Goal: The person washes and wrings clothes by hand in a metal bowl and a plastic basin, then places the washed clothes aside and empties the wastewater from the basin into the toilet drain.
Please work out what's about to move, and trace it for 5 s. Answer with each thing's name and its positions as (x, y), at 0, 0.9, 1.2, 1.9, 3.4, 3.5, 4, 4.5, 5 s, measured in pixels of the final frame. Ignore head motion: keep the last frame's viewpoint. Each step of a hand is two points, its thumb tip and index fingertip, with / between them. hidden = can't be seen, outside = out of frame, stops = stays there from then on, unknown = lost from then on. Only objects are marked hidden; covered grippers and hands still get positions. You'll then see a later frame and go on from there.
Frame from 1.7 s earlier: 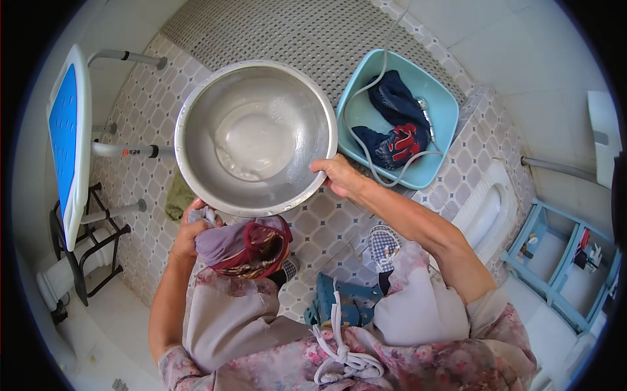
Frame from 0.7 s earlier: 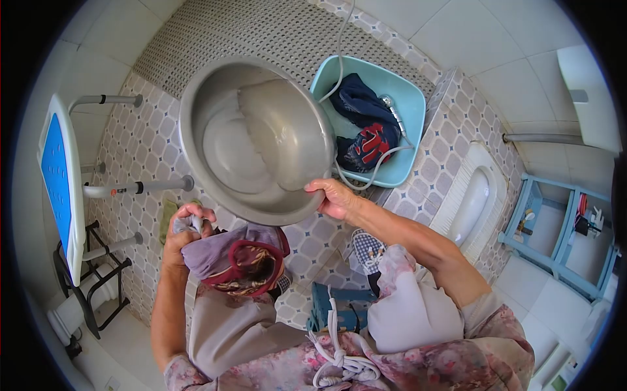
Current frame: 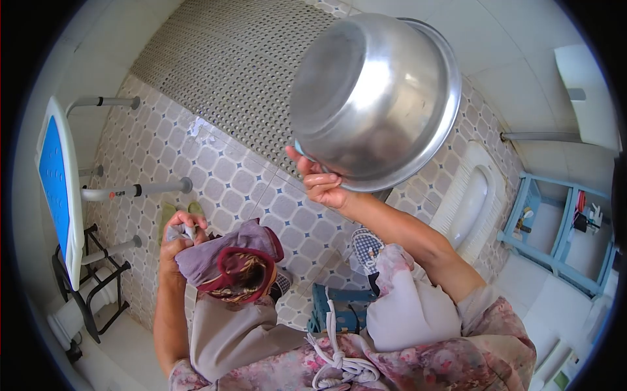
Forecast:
stainless steel bowl: (372, 103) (239, 149) (234, 153) stops
light blue plastic basin: (363, 121) (363, 121) (363, 121) (363, 121) (356, 126) (357, 126) (355, 126) stops
purple and maroon clothes bundle: (229, 260) (215, 177) (235, 169) (239, 168) (232, 173) stops
chrome shower head with hose: (389, 108) (389, 108) (389, 108) (392, 105) (378, 103) (377, 100) (397, 91) (394, 90) (350, 83)
left hand: (188, 245)/(188, 224) (180, 184)/(188, 179) (206, 171)/(209, 171) (273, 202)/(270, 184) (339, 185)/(342, 160) (340, 185)/(343, 159) (342, 186)/(343, 157) stops
right hand: (319, 156)/(295, 150) (272, 167)/(272, 169) (285, 182)/(286, 182) (392, 133)/(399, 119) (387, 119)/(391, 117) (390, 116)/(394, 113) (407, 110)/(410, 101) (403, 111)/(406, 103) (368, 102)/(367, 89)

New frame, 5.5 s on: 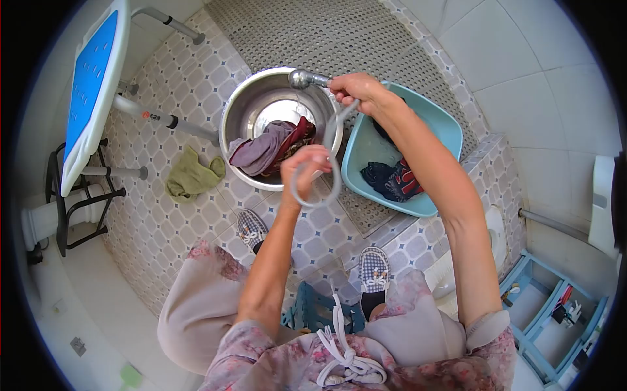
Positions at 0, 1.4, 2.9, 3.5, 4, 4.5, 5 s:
chrome shower head with hose: (308, 79) (295, 101) stops
navy garment with red print: (394, 172) (394, 172) (403, 148) (411, 149) (409, 168) (401, 165) (422, 149)
left hand: (319, 162)/(324, 155) (255, 160)/(224, 148) (396, 170)/(380, 161) (381, 115)/(371, 121) (402, 155)/(388, 152) (379, 132)/(367, 137) (405, 113)/(396, 125)
right hand: (326, 85)/(328, 87) (296, 78)/(306, 79) (404, 142)/(431, 131) (412, 159)/(426, 147) (406, 192)/(417, 180) (399, 132)/(403, 135) (432, 118)/(430, 130)

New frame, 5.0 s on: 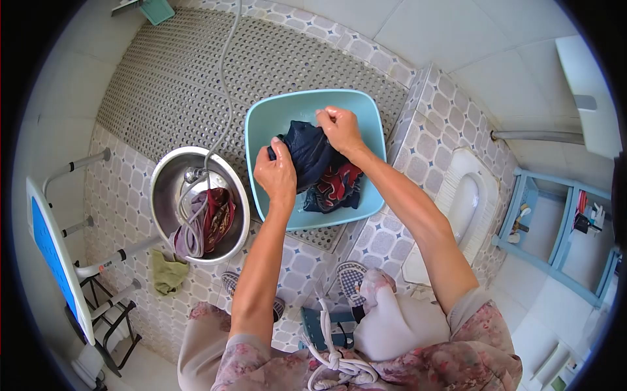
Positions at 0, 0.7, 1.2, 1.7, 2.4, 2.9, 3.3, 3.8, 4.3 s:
navy garment with red print: (315, 164) (321, 163) (318, 157) (317, 164) (313, 170) (317, 164) (317, 182) (317, 177) (317, 166)
left hand: (275, 138)/(279, 152) (311, 186)/(303, 187) (324, 180)/(310, 181) (292, 117)/(287, 117) (303, 157)/(298, 164) (305, 140)/(296, 144) (316, 207)/(288, 159) (312, 174)/(299, 143) (306, 150)/(277, 137)
right hand: (319, 113)/(326, 126) (341, 143)/(350, 144) (304, 151)/(303, 125) (319, 133)/(331, 116) (315, 168)/(319, 166) (318, 117)/(323, 113) (316, 192)/(315, 175) (309, 152)/(318, 146) (321, 118)/(324, 121)

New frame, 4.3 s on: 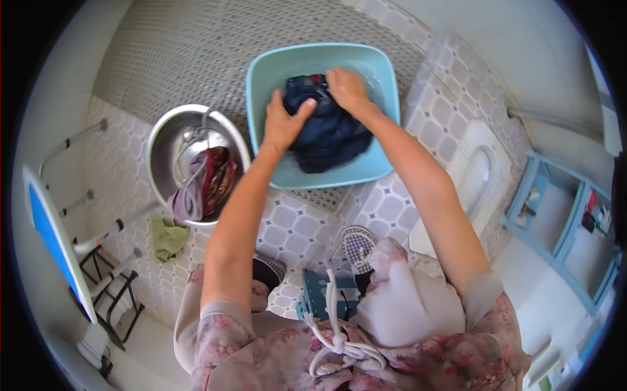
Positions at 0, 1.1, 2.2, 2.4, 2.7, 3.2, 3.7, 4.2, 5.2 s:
stainless steel bowl: (198, 164) (180, 160) stops
light blue plastic basin: (322, 115) (316, 118) (301, 172) (295, 180) stops
navy garment with red print: (324, 124) (317, 122) (304, 183) (305, 183) (316, 196) (311, 196) (307, 191) (310, 206) (300, 211)
left hand: (313, 105)/(281, 92) (204, 201)/(206, 199) (288, 189)/(240, 171) (285, 184)/(251, 165) (313, 214)/(296, 193) (315, 212)/(288, 187) (296, 180)/(277, 166) (312, 223)/(296, 209) (283, 220)/(261, 216)
right hand: (330, 73)/(333, 77) (372, 90)/(365, 83) (316, 121)/(323, 116) (313, 129)/(318, 111) (288, 185)/(287, 171) (302, 191)/(306, 185) (285, 157)/(293, 154) (303, 217)/(308, 213) (282, 162)/(289, 166)

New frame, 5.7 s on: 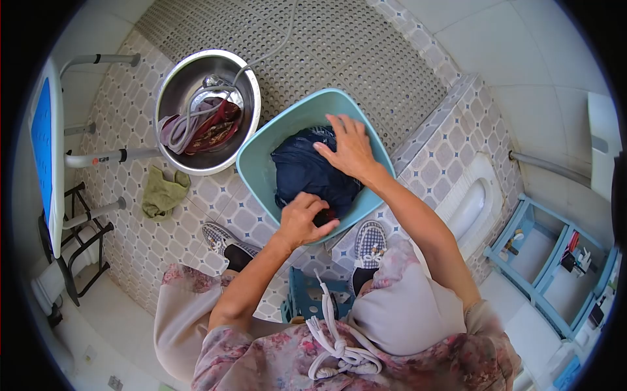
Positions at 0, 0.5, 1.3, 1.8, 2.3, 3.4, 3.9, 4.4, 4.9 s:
navy garment with red print: (315, 172) (317, 185) (322, 184) (326, 182) (322, 189) (319, 174) (323, 180) (318, 178) (319, 173)
left hand: (331, 219)/(324, 201) (313, 173)/(293, 132) (323, 172)/(310, 153) (324, 189)/(308, 168) (315, 213)/(311, 170) (319, 209)/(316, 177) (318, 188)/(301, 145) (303, 148)/(287, 146) (313, 154)/(305, 149)
right hand: (321, 147)/(331, 121) (313, 154)/(318, 137) (315, 159)/(322, 153) (319, 140)/(327, 126) (317, 199)/(320, 191) (311, 174)/(308, 161) (310, 164)/(309, 151) (317, 131)/(315, 121) (334, 158)/(337, 147)

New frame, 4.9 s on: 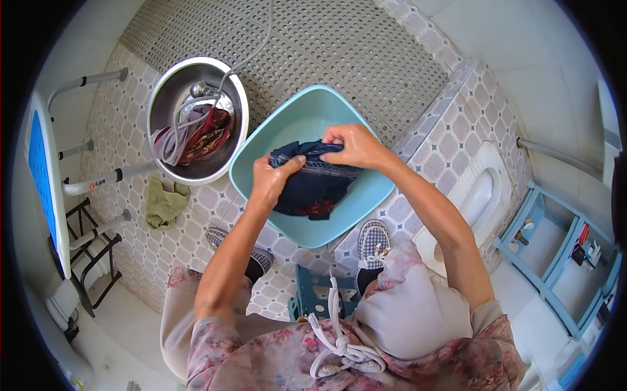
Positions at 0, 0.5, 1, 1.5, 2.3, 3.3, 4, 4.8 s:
navy garment with red print: (312, 178) (305, 171) (309, 171) (311, 182) (319, 182) (316, 182) (322, 186) (314, 321)
left hand: (304, 160)/(296, 153) (314, 211)/(311, 192) (318, 215)/(312, 197) (278, 163)/(256, 163) (299, 139)/(293, 145) (316, 212)/(307, 175) (307, 180)/(284, 170) (260, 269)/(255, 262)
right hand: (326, 161)/(330, 149) (344, 196)/(340, 186) (334, 202)/(331, 195) (297, 159)/(297, 134) (306, 158)/(313, 157) (311, 198)/(317, 190) (324, 133)/(325, 132) outside/(416, 323)

